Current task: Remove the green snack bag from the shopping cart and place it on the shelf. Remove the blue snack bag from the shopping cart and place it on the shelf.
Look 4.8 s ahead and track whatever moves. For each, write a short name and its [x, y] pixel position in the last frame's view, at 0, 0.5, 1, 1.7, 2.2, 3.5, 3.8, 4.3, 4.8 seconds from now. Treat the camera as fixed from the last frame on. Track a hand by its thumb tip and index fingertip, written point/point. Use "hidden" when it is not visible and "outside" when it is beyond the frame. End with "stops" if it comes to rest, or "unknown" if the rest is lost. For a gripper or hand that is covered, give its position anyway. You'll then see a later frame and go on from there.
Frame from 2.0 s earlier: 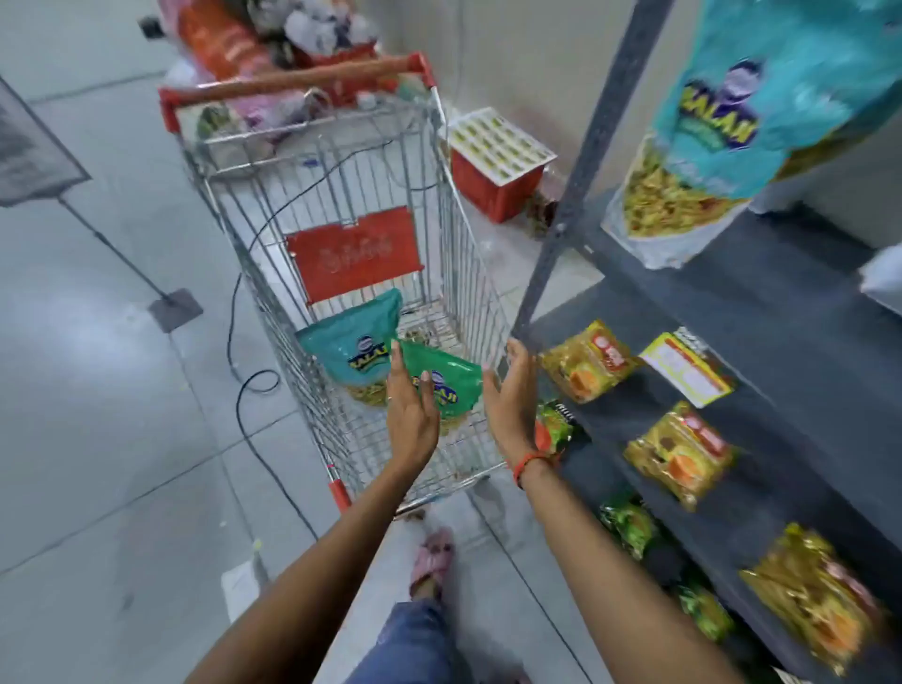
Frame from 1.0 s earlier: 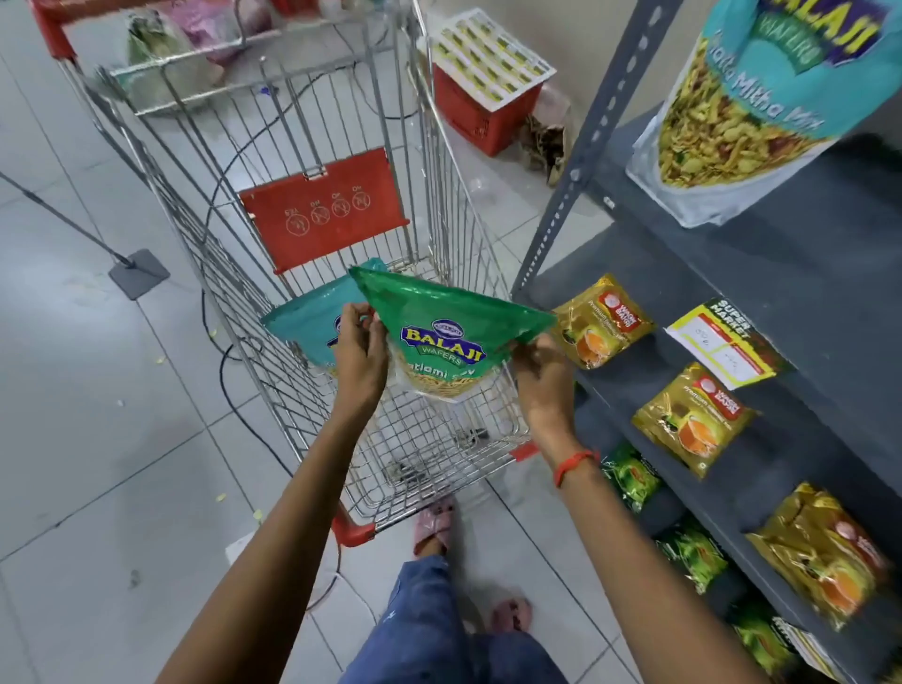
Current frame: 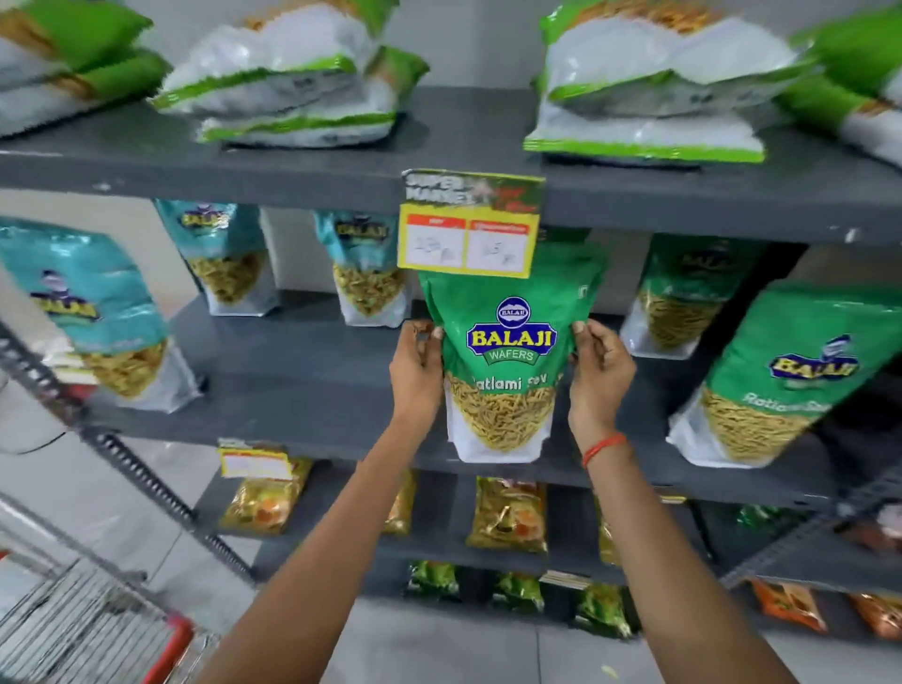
green Balaji Ratlami Sev bag: [507, 346] [540, 328] stops
blue Balaji Khatta Mitha bag: outside outside outside outside outside [292, 308] [319, 299] [328, 303] [315, 328]
left hand: [435, 332]/[437, 335] [478, 316]/[473, 314] [293, 401]/[278, 376] outside outside [223, 299]/[231, 308] [261, 289]/[267, 289] [305, 376]/[296, 344] [289, 407]/[278, 367]
right hand: [578, 327]/[577, 324] [604, 316]/[600, 312] [360, 382]/[371, 353] outside outside [353, 288]/[349, 288] [369, 285]/[372, 288] [321, 378]/[352, 349] [305, 407]/[342, 375]

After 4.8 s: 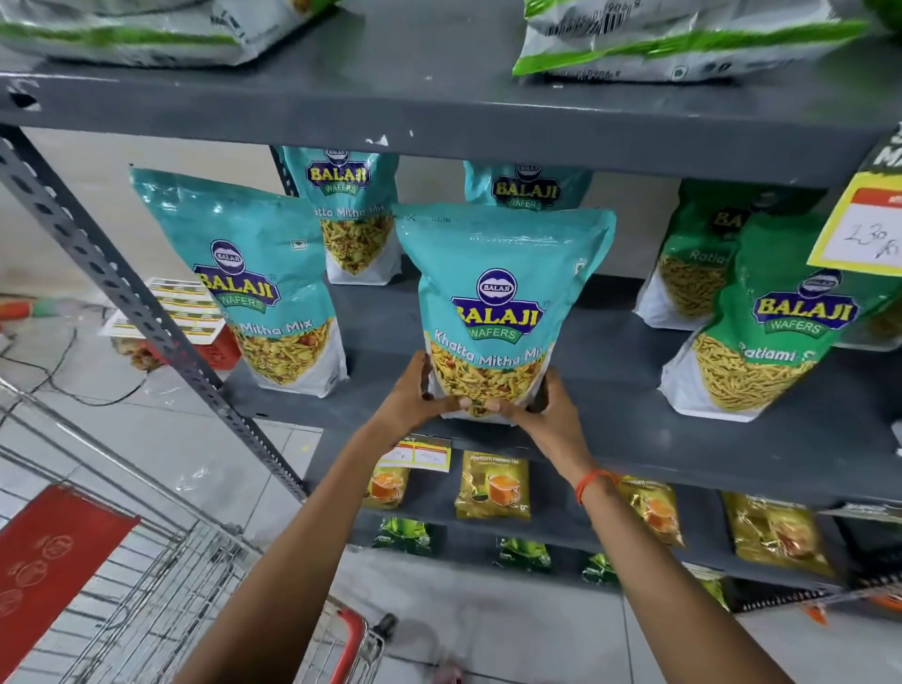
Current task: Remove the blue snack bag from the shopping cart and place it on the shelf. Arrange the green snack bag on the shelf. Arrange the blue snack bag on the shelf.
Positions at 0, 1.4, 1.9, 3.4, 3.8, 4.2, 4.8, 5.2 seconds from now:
green Balaji Ratlami Sev bag: [782, 322] [778, 334] [784, 351] [815, 354] stops
blue Balaji Khatta Mitha bag: [254, 285] [254, 285] [254, 285] [254, 285] [254, 285] [254, 285] [273, 284] [272, 282]
left hand: [474, 402]/[445, 352] [750, 419]/[693, 359] [745, 438]/[697, 380] [793, 376]/[718, 308] [504, 339]/[437, 288] [283, 341]/[202, 324] [300, 381]/[250, 340] [302, 377]/[243, 332]
right hand: [492, 403]/[521, 365] [775, 398]/[789, 371] [805, 421]/[800, 389] [888, 374]/outside [556, 339]/[571, 299] [325, 339]/[359, 302] [304, 368]/[324, 333] [306, 363]/[325, 334]

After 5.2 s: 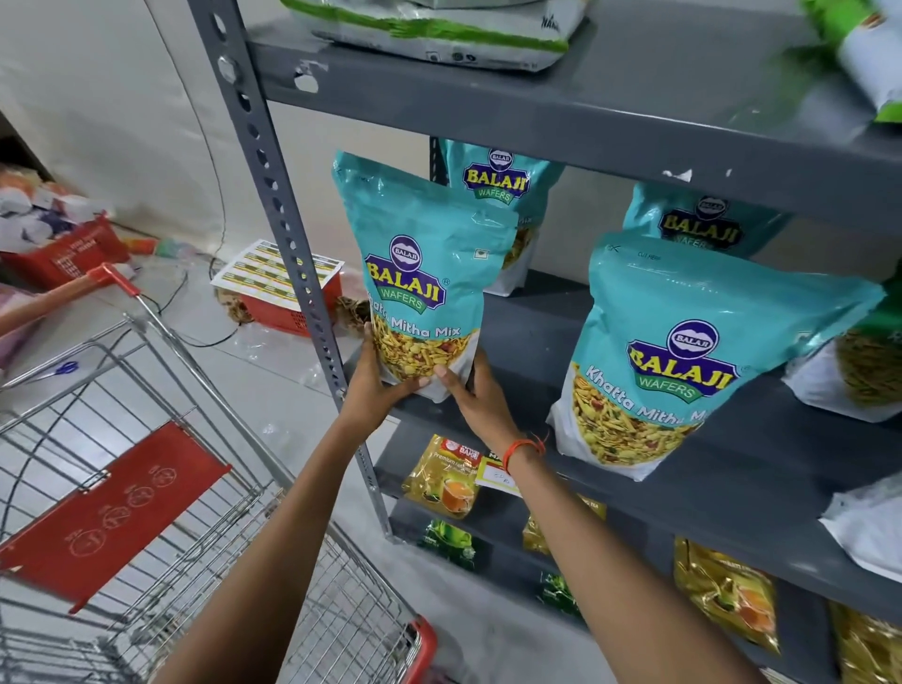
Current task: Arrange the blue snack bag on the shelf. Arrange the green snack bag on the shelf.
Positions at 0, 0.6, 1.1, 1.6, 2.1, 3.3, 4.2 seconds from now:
blue Balaji Khatta Mitha bag: [679, 360] [679, 360] [669, 359] [683, 363] [652, 366] stops
left hand: [429, 379]/[378, 322] [555, 377]/[505, 322] [611, 451]/[590, 395] [643, 424]/[568, 353] [891, 502]/[834, 413] outside outside
right hand: [437, 367]/[455, 340] [574, 364]/[612, 320] [627, 452]/[685, 421] [678, 439]/[744, 421] outside outside outside

